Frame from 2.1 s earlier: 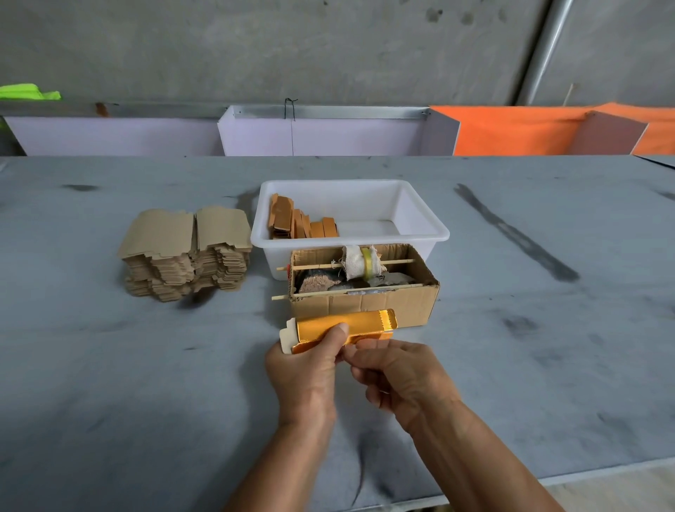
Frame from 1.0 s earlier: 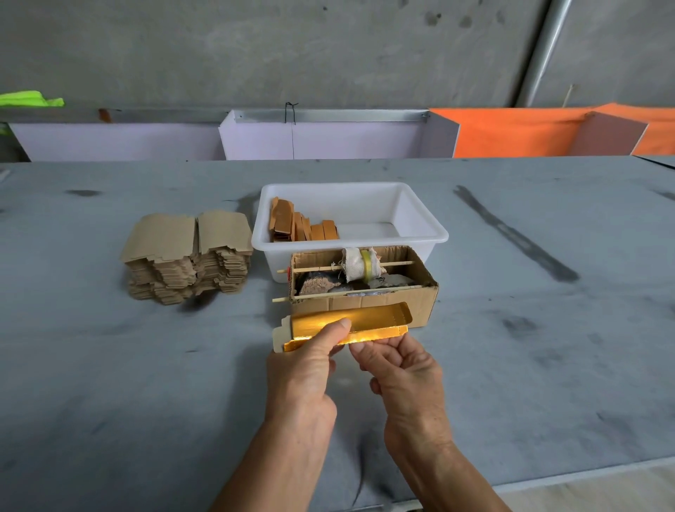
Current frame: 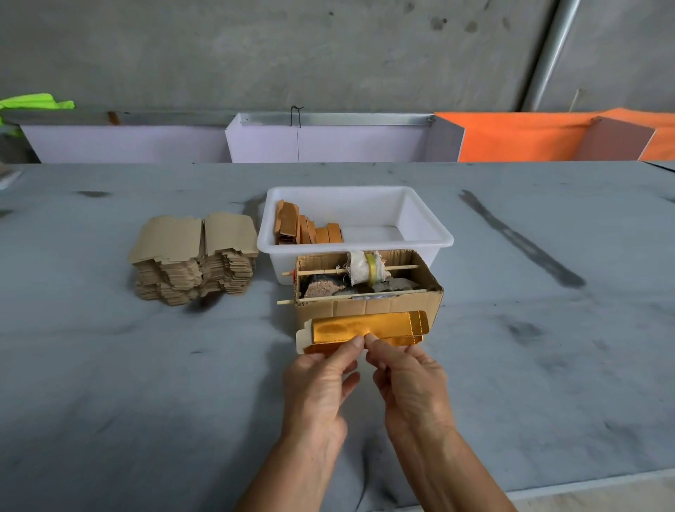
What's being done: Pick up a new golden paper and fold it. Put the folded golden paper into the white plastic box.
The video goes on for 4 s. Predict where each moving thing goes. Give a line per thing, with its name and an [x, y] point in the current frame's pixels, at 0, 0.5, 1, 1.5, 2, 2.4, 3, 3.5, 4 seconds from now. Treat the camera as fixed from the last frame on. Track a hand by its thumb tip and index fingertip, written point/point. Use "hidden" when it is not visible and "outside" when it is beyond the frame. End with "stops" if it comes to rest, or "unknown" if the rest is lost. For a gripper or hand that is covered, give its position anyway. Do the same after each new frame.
golden paper carton: [364, 330] [361, 330] [351, 331] [354, 330] [351, 318] [351, 295] [332, 253] [335, 209] [324, 218]
left hand: [363, 341]/[354, 343] [358, 343]/[348, 335] [324, 329]/[327, 338] [317, 329]/[315, 333] [304, 307]/[298, 308] [305, 283]/[299, 278] [284, 232]/[284, 234] [292, 230]/[306, 230] [302, 238]/[312, 230]
right hand: [361, 338]/[380, 350] [355, 340]/[364, 339] [387, 318]/[378, 328] [392, 323]/[395, 331] [388, 319]/[383, 310] [388, 296]/[384, 281] [344, 261]/[351, 258] [354, 224]/[359, 223] [322, 230]/[339, 220]

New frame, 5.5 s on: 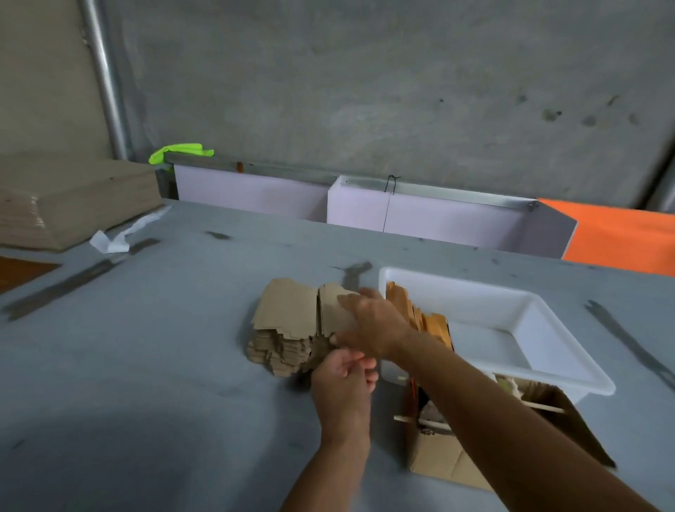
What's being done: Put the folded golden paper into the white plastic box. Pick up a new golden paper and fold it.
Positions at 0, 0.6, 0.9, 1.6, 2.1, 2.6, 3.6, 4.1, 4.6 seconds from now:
golden paper carton: [337, 308] [341, 306] [342, 307] [366, 297] [455, 413] [483, 464] outside outside outside
left hand: [358, 366]/[371, 352] [334, 384]/[346, 366] [336, 386]/[346, 371] [349, 376]/[358, 361] [414, 380]/[413, 377] [435, 431]/[437, 429] outside outside outside
right hand: [332, 330]/[340, 300] [342, 321]/[339, 325] [341, 327]/[343, 325] [392, 290]/[391, 298] [504, 405]/[524, 448] [574, 508]/[549, 455] outside outside outside

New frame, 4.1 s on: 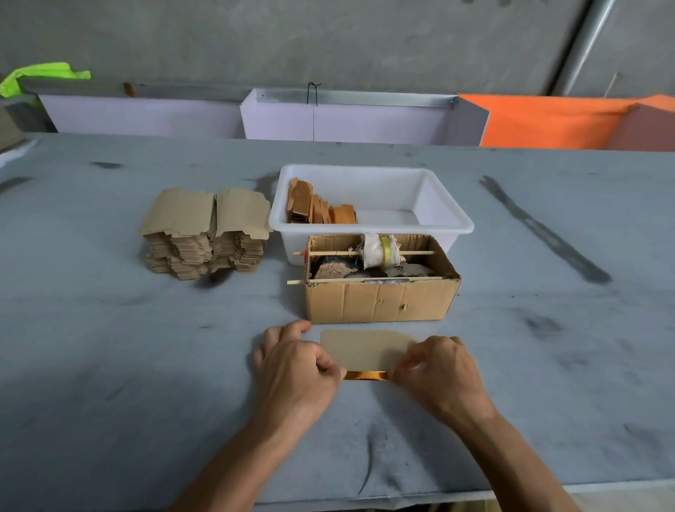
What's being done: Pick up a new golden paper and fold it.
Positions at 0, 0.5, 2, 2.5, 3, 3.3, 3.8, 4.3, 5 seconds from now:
golden paper carton: [366, 354] [366, 355] [368, 376] [374, 391] [369, 395] [371, 392] [366, 377] [369, 377] [376, 378]
left hand: [344, 360]/[333, 368] [337, 365]/[323, 360] [362, 351]/[344, 339] [351, 364]/[357, 345] [362, 364]/[350, 359] [346, 356]/[353, 355] [352, 341]/[363, 332] [346, 349]/[354, 356] [342, 360]/[356, 375]
right hand: [396, 357]/[393, 361] [395, 364]/[392, 368] [442, 419]/[411, 383] [409, 371]/[397, 345] [389, 353]/[380, 350] [393, 344]/[371, 322] [384, 335]/[374, 336] [398, 361]/[396, 365] [409, 384]/[398, 385]

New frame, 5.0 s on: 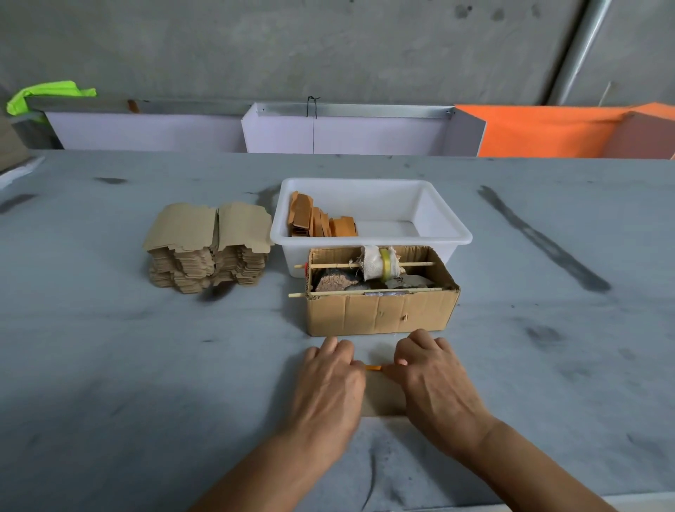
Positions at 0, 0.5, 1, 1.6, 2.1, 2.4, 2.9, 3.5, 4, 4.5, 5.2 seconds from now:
golden paper carton: [378, 391] [383, 392] [369, 391] [372, 389] [374, 382] [371, 376] [366, 353] [374, 347] [377, 336] [376, 331] [379, 327]
left hand: [343, 372]/[358, 388] [348, 433]/[352, 410] [333, 382]/[345, 350] [361, 392]/[359, 396] [364, 405]/[359, 385] [350, 391]/[365, 354] [343, 345]/[337, 324] [346, 321]/[341, 336] [354, 330]/[346, 330] [351, 320]/[349, 323] [364, 332]/[359, 337]
right hand: [411, 396]/[399, 397] [416, 405]/[403, 401] [425, 379]/[400, 374] [413, 377]/[397, 368] [403, 398]/[405, 408] [398, 381]/[401, 392] [402, 360]/[404, 337] [416, 335]/[418, 341] [415, 327]/[418, 338] [418, 332]/[411, 338] [416, 336]/[411, 345]

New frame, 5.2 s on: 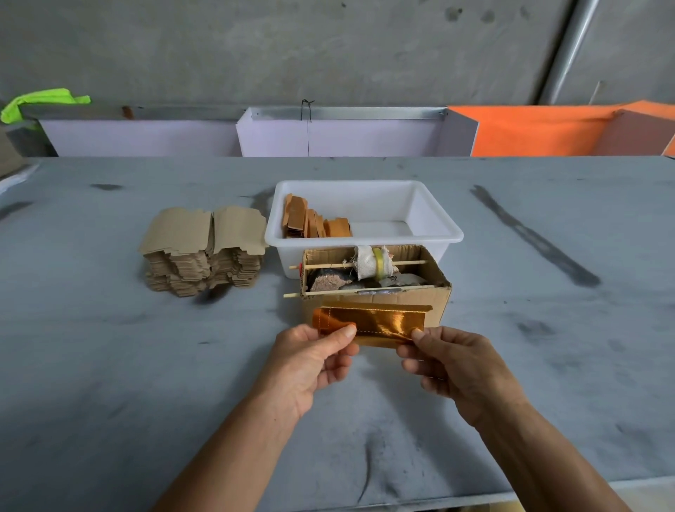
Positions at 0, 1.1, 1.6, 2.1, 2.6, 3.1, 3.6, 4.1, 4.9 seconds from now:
golden paper carton: [372, 324] [371, 326] [366, 330] [371, 327] [372, 345] [372, 346] [375, 352] [371, 345] [381, 339]
left hand: [358, 330]/[353, 334] [354, 333]/[327, 304] [357, 342]/[336, 319] [338, 332]/[341, 323] [353, 345]/[347, 345] [355, 362]/[347, 368] [352, 367]/[352, 356] [352, 352]/[341, 333] [364, 348]/[354, 326]
right hand: [409, 332]/[404, 342] [385, 340]/[394, 330] [389, 349]/[385, 337] [411, 343]/[398, 333] [399, 372]/[405, 336] [399, 369]/[401, 349] [401, 364]/[401, 351] [398, 366]/[422, 315] [392, 354]/[393, 349]

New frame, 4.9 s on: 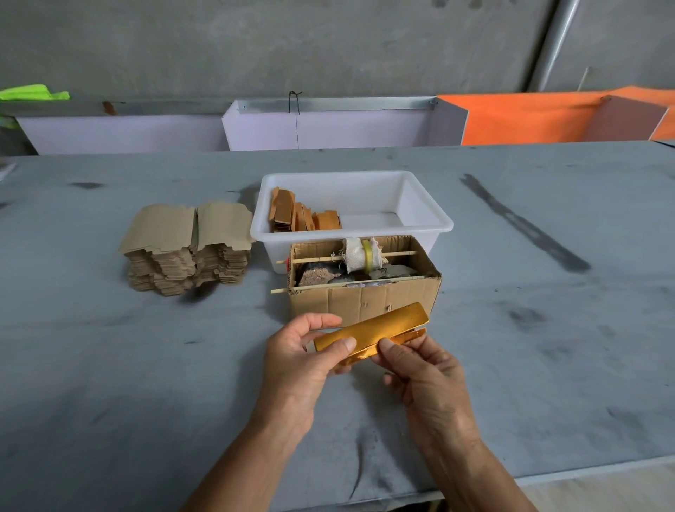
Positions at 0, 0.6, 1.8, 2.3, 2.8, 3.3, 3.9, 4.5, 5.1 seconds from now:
golden paper carton: [370, 333] [375, 329] [361, 333] [352, 332] [340, 329] [344, 319] [347, 311] stops
left hand: [354, 342]/[343, 320] [353, 334]/[351, 314] [346, 344]/[337, 344] [342, 336]/[341, 341] [333, 331]/[329, 329] [337, 321]/[338, 325] [339, 313]/[339, 314] [339, 314]/[341, 314] [341, 310]/[339, 305]
right hand: [381, 347]/[383, 342] [397, 339]/[391, 333] [381, 340]/[382, 348] [381, 337]/[368, 346] [407, 321]/[398, 328] [395, 257]/[392, 263] [369, 273]/[385, 264] [369, 272]/[384, 257] [392, 274]/[388, 263]

